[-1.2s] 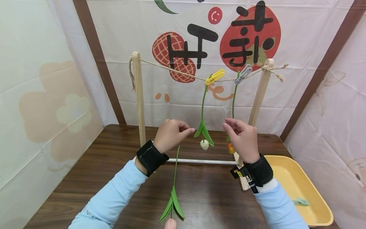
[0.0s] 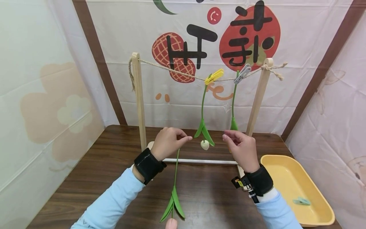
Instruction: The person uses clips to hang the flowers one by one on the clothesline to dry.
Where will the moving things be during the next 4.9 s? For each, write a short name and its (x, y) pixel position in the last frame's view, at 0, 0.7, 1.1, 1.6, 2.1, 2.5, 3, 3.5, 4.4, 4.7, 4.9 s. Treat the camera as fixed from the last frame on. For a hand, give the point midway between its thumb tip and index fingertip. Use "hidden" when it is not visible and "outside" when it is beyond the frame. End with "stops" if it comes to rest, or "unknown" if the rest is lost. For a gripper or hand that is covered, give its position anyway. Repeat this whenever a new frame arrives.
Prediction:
left hand: (182, 139) (179, 146) (179, 148) (178, 152) (176, 157) (175, 160) (173, 163) (172, 166) stops
right hand: (216, 134) (215, 141) (214, 144) (214, 147) (214, 152) (213, 154) (210, 158) (210, 160) (207, 162) stops

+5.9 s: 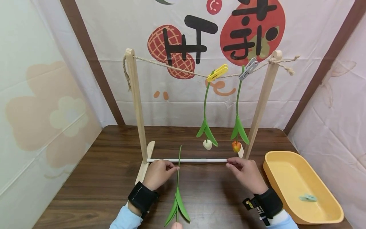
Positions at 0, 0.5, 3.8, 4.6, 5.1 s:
right hand: (219, 163) (242, 165) unknown

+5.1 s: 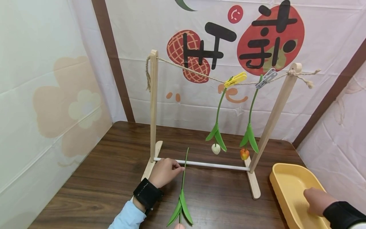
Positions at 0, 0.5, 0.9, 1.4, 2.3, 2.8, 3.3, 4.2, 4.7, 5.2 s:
light blue clothespin: hidden hidden (307, 189) (312, 174) (288, 161) (267, 165) (241, 172) (221, 169) (225, 166) (224, 166)

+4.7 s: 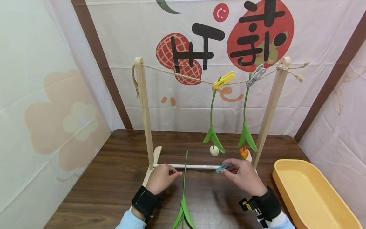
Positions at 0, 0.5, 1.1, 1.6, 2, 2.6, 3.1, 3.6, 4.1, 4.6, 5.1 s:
pink tulip with green stem: (184, 196) (184, 196) (183, 196) (184, 196) (184, 195) (184, 190) (183, 183) (182, 175) (183, 163) (183, 151) (182, 141)
left hand: (173, 174) (174, 178) (176, 180) (177, 182) (178, 180) (178, 175) (179, 168) (176, 162) (176, 153) (176, 144) (176, 132)

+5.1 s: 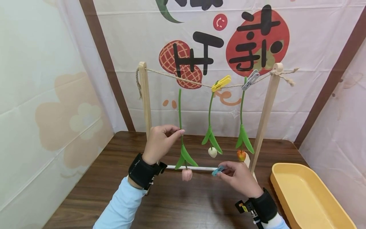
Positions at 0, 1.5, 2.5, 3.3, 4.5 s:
pink tulip with green stem: (182, 141) (178, 127) (178, 125) stops
light blue clothespin: (218, 170) (219, 170) (220, 157) (217, 127) (196, 80)
left hand: (176, 133) (173, 117) stops
right hand: (209, 172) (210, 171) (212, 159) (211, 129) (190, 80)

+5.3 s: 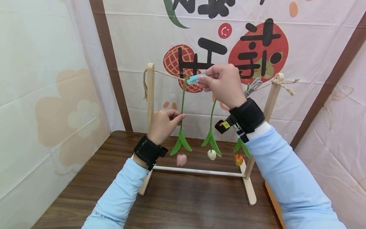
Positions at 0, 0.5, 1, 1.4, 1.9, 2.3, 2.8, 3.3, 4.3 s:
left hand: (176, 116) (176, 116) (176, 117) (177, 117) (177, 118) (176, 118) (173, 118) (173, 121) (173, 130)
right hand: (192, 78) (188, 78) (184, 78) (184, 78) (185, 77) (187, 79) (192, 84) (197, 93) (210, 121)

